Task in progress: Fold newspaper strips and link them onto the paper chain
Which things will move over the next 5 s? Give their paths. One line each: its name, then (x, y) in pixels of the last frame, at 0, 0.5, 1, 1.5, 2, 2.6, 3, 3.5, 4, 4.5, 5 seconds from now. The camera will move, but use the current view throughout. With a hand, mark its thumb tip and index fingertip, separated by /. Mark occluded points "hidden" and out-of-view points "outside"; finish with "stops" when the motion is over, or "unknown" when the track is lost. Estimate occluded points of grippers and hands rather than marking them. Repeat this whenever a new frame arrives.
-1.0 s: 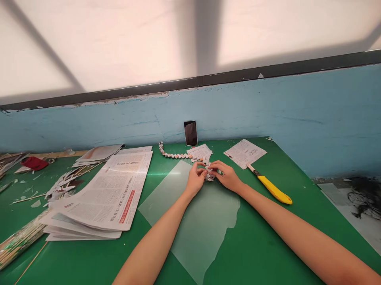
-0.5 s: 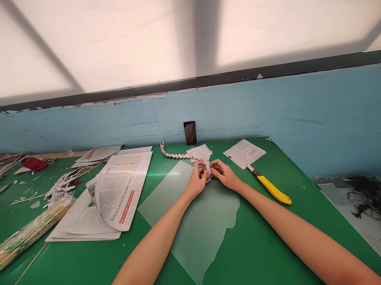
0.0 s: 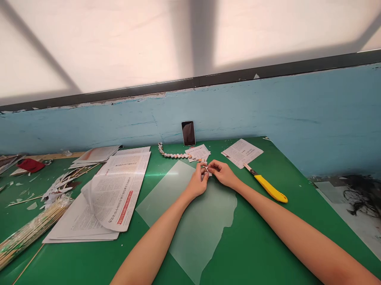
right hand: (208, 168)/(209, 170) (213, 163)/(211, 164) outside unknown

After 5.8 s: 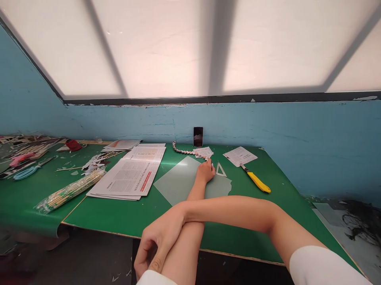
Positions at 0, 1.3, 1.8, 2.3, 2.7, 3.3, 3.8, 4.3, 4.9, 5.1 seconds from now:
folded newspaper chain: (192, 153) (180, 152) (189, 153) (190, 153) (191, 155) (189, 160) (190, 161) (188, 161) (189, 164) (189, 165)
stack of small newspaper pieces: (204, 152) (204, 152) (200, 152) (203, 151) (212, 151) (214, 169) (214, 177) (212, 178) (212, 189) (212, 189)
newspaper strip: hidden hidden hidden hidden hidden hidden hidden (210, 168) (207, 176) (207, 177)
left hand: (211, 167)/(212, 165) (212, 168)/(211, 163) (213, 171)/(212, 171) (213, 171)/(212, 172) (208, 168)/(208, 169) (202, 174)/(201, 171) (191, 170)/(193, 168) (195, 172)/(198, 167) (195, 177)/(198, 177) (194, 180)/(198, 178)
right hand: (167, 284)/(157, 279) (184, 153)/(188, 159) (205, 153)/(212, 150) (207, 153)/(210, 154) (215, 151)/(217, 153) (221, 164)/(218, 163) (224, 165)/(219, 165) (222, 166)/(219, 166) (215, 172)/(214, 173) (217, 170)/(215, 175)

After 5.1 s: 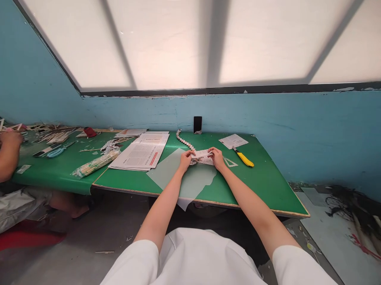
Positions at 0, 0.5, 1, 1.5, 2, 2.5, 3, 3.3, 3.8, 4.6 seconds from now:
right hand: (211, 149)/(209, 153) (208, 149)/(209, 145) (208, 149)/(208, 146) (208, 149)/(209, 146) (208, 149)/(208, 147) (208, 149)/(209, 146) (208, 149)/(208, 147) (206, 150)/(206, 145) (208, 150)/(206, 153) (207, 150)/(209, 154)

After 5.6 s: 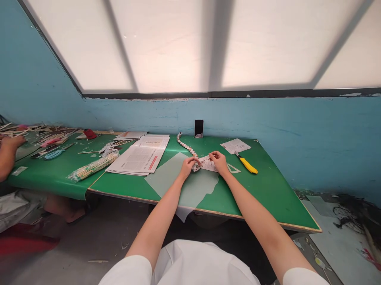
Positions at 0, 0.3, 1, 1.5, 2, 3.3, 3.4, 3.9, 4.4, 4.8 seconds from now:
right hand: (210, 154)/(211, 155) (207, 156)/(209, 153) (205, 156)/(207, 163) (206, 155)/(203, 157) (205, 155)/(203, 157) (210, 154)/(209, 154) (210, 155)/(209, 155) (211, 154)/(211, 156) (205, 156)/(203, 158) (206, 156)/(204, 159)

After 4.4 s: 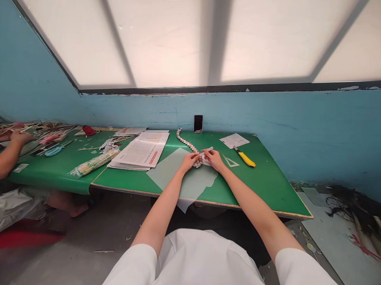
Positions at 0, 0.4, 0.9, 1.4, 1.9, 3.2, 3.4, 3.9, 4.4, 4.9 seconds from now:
right hand: (205, 150)/(202, 152) (205, 150)/(203, 154) (207, 149)/(204, 152) (202, 153)/(201, 154) (210, 147)/(207, 149) (212, 146)/(206, 149) (201, 154)/(200, 156) (222, 142)/(217, 144) (202, 151)/(201, 155) (205, 154)/(200, 145)

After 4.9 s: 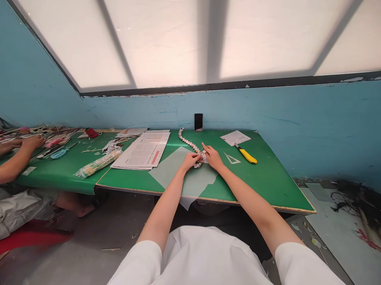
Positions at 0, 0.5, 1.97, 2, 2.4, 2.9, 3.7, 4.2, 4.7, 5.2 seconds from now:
left hand: (203, 155)/(202, 159) (202, 155)/(202, 160) (201, 152)/(200, 159) (201, 152)/(199, 158) (200, 151)/(197, 158) (197, 149)/(196, 156) (200, 151)/(196, 158) (198, 151)/(196, 155) (199, 151)/(197, 155) (201, 153)/(199, 155)
right hand: (206, 152)/(201, 143) (205, 154)/(197, 148) (205, 148)/(208, 156) (204, 148)/(208, 156) (204, 149)/(205, 158) (201, 153)/(202, 162) (200, 154)/(203, 161) (199, 154)/(203, 161) (199, 155)/(199, 157) (200, 154)/(201, 155)

